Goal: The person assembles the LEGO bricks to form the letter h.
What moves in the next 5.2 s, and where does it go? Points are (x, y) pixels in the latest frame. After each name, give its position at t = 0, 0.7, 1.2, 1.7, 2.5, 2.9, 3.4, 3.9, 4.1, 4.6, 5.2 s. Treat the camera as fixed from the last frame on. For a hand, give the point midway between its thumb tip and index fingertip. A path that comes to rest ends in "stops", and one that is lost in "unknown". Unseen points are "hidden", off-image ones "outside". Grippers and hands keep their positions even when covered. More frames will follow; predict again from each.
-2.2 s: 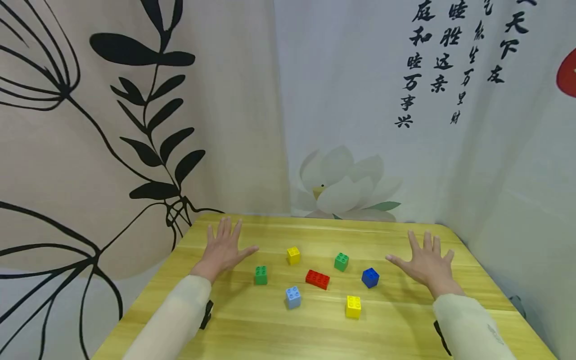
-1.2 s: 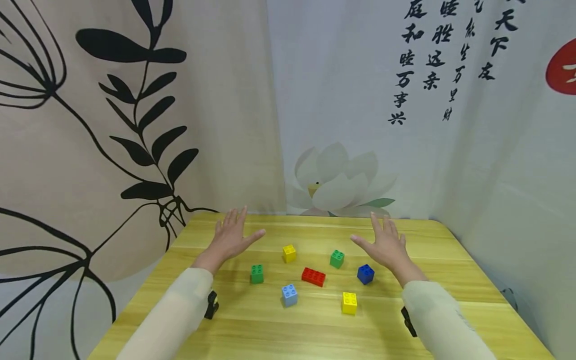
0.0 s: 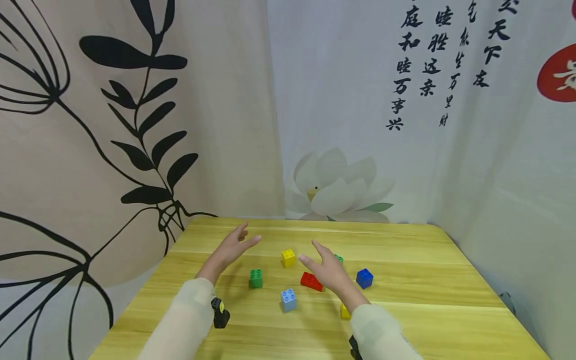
green square brick: (256, 279) (256, 279) (256, 279) (256, 279) (257, 277) (257, 278) (257, 277) (256, 278) (255, 279) (255, 275) (262, 268)
left hand: (248, 229) (246, 247) (245, 259) (246, 267) (249, 274) (250, 274) (251, 275) (249, 277) (250, 276) (248, 272) (255, 263)
right hand: (301, 247) (289, 270) (285, 285) (284, 291) stops

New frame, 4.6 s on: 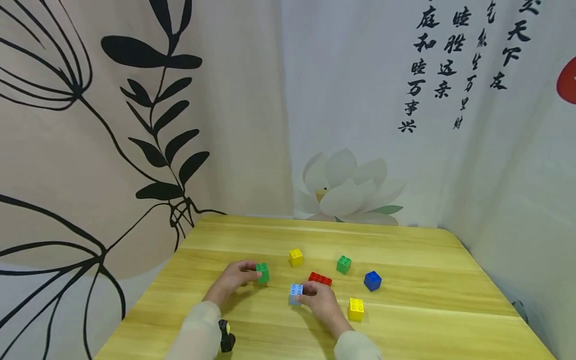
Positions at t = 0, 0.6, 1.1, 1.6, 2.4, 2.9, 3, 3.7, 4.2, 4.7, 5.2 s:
green square brick: (263, 273) (271, 266) (282, 267) (289, 274) (294, 278) stops
left hand: (256, 270) (263, 261) (276, 263) (282, 270) (287, 275) stops

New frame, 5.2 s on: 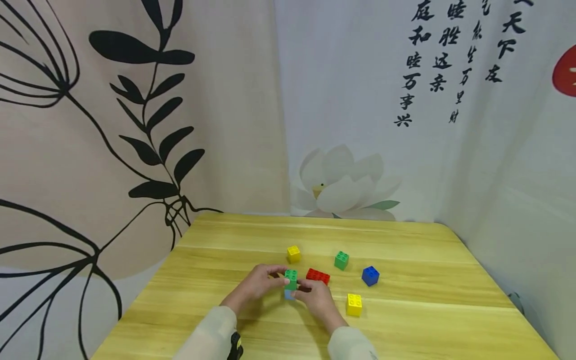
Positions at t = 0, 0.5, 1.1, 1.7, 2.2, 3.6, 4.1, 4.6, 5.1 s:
left hand: (286, 275) (285, 275) (285, 275) (284, 278) (281, 273) (308, 241) (331, 247) (342, 268) (349, 287)
right hand: (288, 287) (288, 286) (288, 286) (289, 284) (294, 271) (365, 245) (375, 253) (375, 263) (370, 270)

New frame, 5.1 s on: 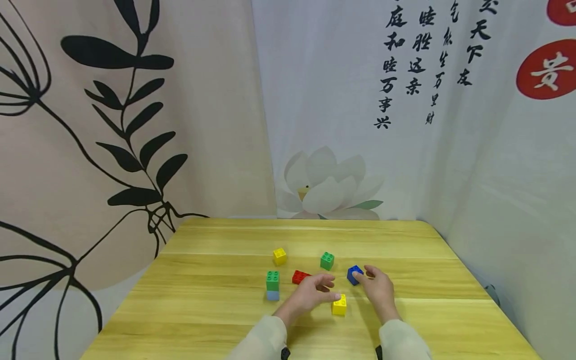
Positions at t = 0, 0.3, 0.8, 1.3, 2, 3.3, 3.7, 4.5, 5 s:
dark blue square brick: (355, 275) (354, 275) (354, 274) (355, 275) (354, 275) (345, 263) (343, 264) (344, 278) (346, 283)
left hand: (333, 286) (334, 294) (332, 300) (331, 301) (334, 294) stops
right hand: (354, 269) (354, 271) (352, 273) (353, 274) (352, 275) (343, 260) (341, 261) (341, 274) (343, 278)

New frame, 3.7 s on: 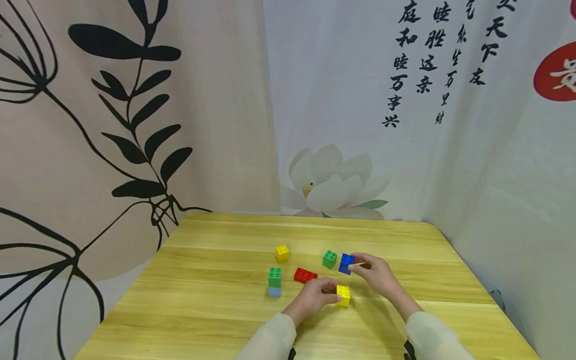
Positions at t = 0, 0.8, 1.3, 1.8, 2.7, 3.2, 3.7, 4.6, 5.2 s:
dark blue square brick: (347, 264) (347, 278) (349, 283) (346, 285) stops
right hand: (345, 260) (344, 273) (346, 278) (343, 281) (341, 282) stops

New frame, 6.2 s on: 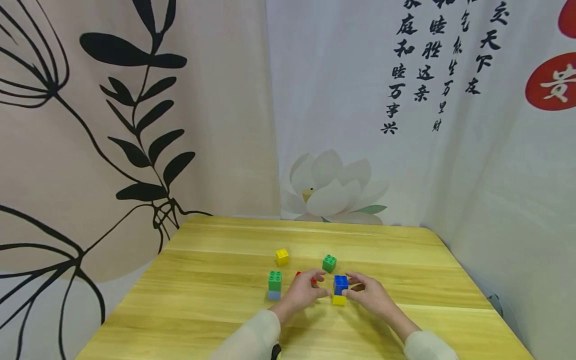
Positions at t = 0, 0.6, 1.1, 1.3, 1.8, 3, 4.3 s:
left hand: (324, 281) (313, 253) (293, 235) (285, 233) (267, 239) (263, 264) (265, 275)
right hand: (338, 281) (339, 259) (321, 245) (309, 247) (298, 267) (300, 281) (300, 285)

